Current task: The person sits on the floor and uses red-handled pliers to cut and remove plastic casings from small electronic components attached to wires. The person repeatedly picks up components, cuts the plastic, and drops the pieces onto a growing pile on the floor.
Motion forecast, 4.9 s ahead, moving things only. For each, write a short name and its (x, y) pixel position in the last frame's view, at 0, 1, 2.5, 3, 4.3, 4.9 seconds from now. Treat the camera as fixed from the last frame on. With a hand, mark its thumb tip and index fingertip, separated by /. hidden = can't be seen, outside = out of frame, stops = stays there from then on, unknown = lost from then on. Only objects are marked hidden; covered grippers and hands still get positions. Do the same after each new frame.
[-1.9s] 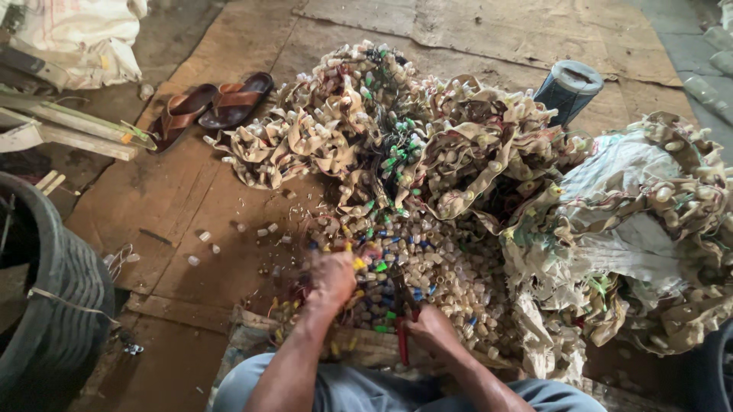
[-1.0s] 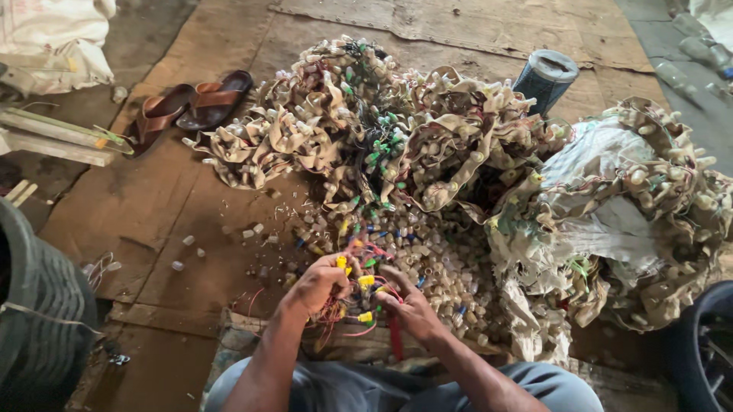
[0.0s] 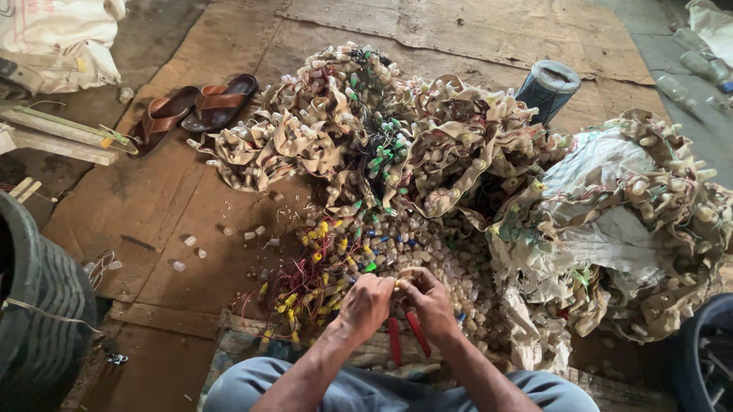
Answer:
red-handled pliers: (402, 322) (402, 322) (399, 320) (399, 304) (391, 305) (415, 295)
left hand: (387, 290)/(388, 291) (392, 288)/(390, 283) (376, 270)/(376, 266) (355, 256)/(356, 254) (355, 261)/(356, 261) (376, 281)/(367, 281)
right hand: (405, 281)/(401, 278) (425, 287)/(427, 262) (413, 329)/(415, 321) (406, 334)/(396, 315) (394, 325)/(394, 308) (406, 298)/(409, 306)

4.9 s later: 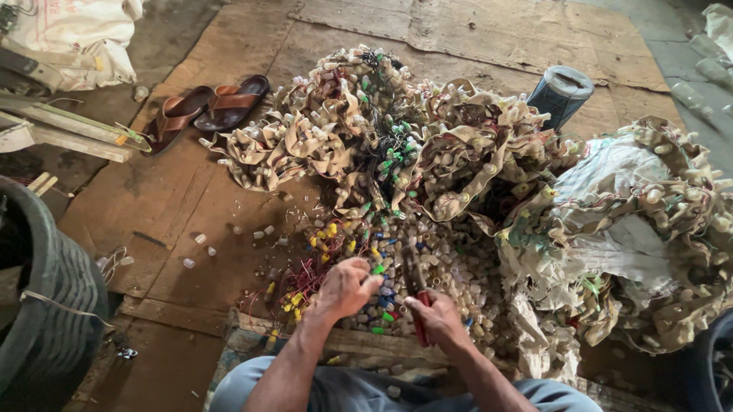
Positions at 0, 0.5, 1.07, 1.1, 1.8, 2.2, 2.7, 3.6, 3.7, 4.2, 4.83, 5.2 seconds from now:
red-handled pliers: (418, 295) (400, 305) (405, 324) (405, 324) (405, 324) (405, 324) (405, 324) (399, 326) (398, 322) (404, 311) (386, 302) (387, 304)
left hand: (379, 280)/(370, 280) (359, 235)/(353, 235) (384, 293)/(381, 287) (387, 297)/(383, 288) (384, 291)/(381, 289) (384, 292)/(381, 291) (384, 290)/(384, 284) (373, 263)/(374, 259) (367, 261)/(367, 258) (355, 250)/(357, 248) (363, 251)/(365, 250) (363, 254)/(365, 257)
right hand: (408, 299)/(411, 307) (396, 326)/(396, 323) (399, 282)/(388, 284) (397, 282)/(387, 287) (399, 298)/(396, 281) (413, 287)/(412, 277) (406, 287)/(411, 270) (405, 310)/(409, 301) (404, 318)/(406, 310) (402, 325)/(408, 329) (384, 317)/(387, 323) (385, 319)/(388, 324)

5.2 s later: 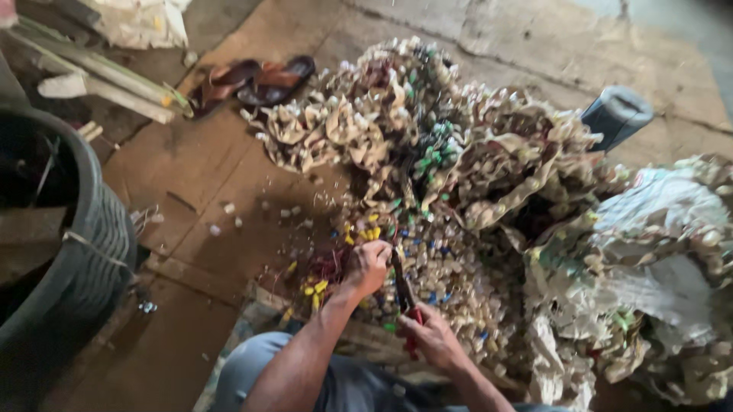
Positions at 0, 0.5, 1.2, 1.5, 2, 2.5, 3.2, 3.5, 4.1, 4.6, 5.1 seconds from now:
red-handled pliers: (408, 303) (411, 307) (412, 304) (414, 302) (421, 300) (420, 306) (422, 344) (423, 335) stops
bundle of red wires with yellow bulbs: (332, 265) (334, 265) (331, 265) (331, 264) (330, 262) (347, 260) (350, 265) (350, 260) (352, 261) (348, 253) (336, 260)
left hand: (388, 250)/(390, 253) (389, 254)/(389, 254) (374, 264)/(380, 264) (376, 258)/(387, 254) (387, 249)/(390, 253) (338, 216)/(338, 213) (352, 258)/(349, 248) (348, 249)/(348, 244) (342, 241)/(340, 238) (342, 243)/(340, 240) (375, 272)/(377, 246)
right hand: (402, 318)/(404, 323) (404, 317)/(407, 322) (402, 315)/(415, 322) (405, 311)/(408, 323) (413, 304)/(414, 317) (414, 312)/(415, 326) (425, 317)/(432, 302) (373, 299)/(369, 290) (397, 275)/(393, 276) (351, 275)/(349, 265) (389, 267)/(392, 256)

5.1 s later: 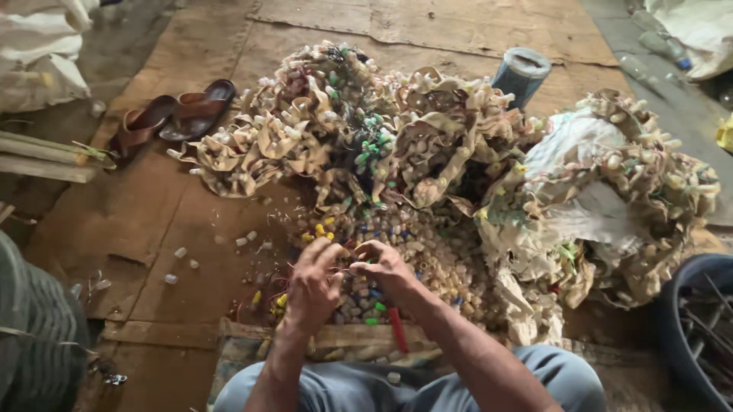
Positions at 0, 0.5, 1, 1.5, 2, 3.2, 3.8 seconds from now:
red-handled pliers: (395, 318) (395, 318) (395, 318) (395, 318) (395, 318) (390, 315) (378, 314)
left hand: (339, 273)/(335, 249) (358, 280)/(356, 278) (355, 279)/(354, 280) (357, 278)/(354, 279) (346, 278)/(349, 274) (345, 262)/(347, 261) (341, 269)/(347, 262)
right hand: (354, 265)/(355, 254) (369, 264)/(370, 279) (369, 276)/(365, 265) (375, 269)/(374, 264) (373, 264)/(369, 271) (402, 344)/(392, 328) (386, 344)/(378, 324)

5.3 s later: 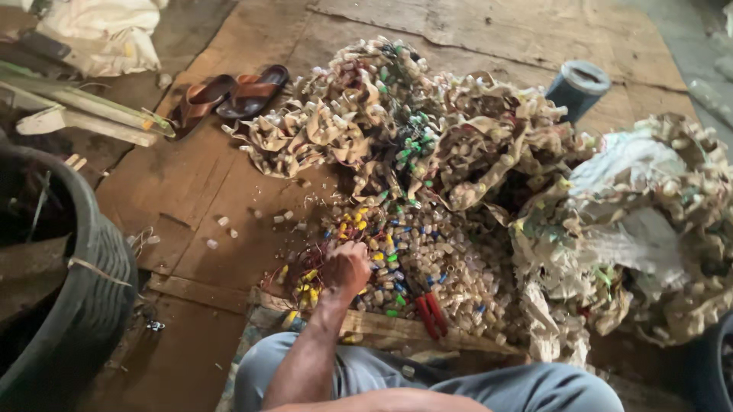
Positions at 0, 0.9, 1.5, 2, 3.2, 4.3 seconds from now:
left hand: (365, 254)/(362, 257) (293, 221)/(295, 218) (402, 271)/(404, 258) (394, 270)/(397, 264) (394, 265)/(392, 262) (392, 272)/(392, 261)
right hand: (287, 334)/(274, 322) (388, 221)/(387, 224) (425, 260)/(422, 281) (411, 257)/(407, 270) (412, 259)/(409, 258) (412, 263)/(409, 257)

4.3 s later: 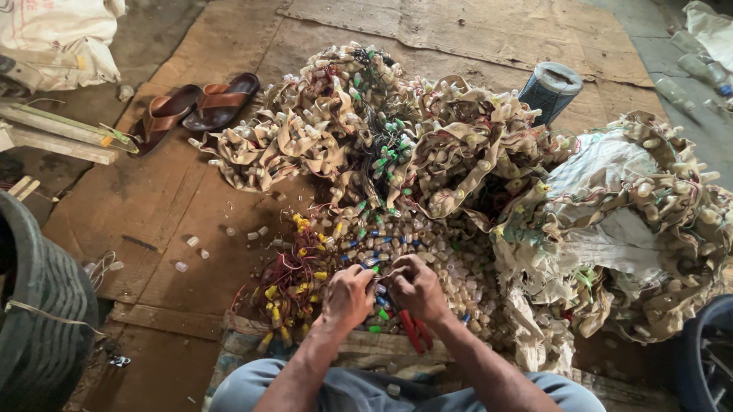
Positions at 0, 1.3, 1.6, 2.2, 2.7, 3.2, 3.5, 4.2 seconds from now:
red-handled pliers: (411, 322) (404, 313) (404, 312) (404, 293) (392, 290) (379, 306) (377, 310) (376, 302)
left hand: (373, 287)/(373, 275) (355, 273)/(354, 271) (351, 278)/(350, 275) (348, 267)/(347, 264) (350, 259)/(349, 255) stops
right hand: (395, 278)/(391, 270) (418, 326)/(412, 325) (412, 335)/(400, 312) (395, 304)/(391, 303) (390, 321)/(388, 309) (387, 340)/(378, 326) (385, 342)/(379, 329) (369, 319)/(374, 327)

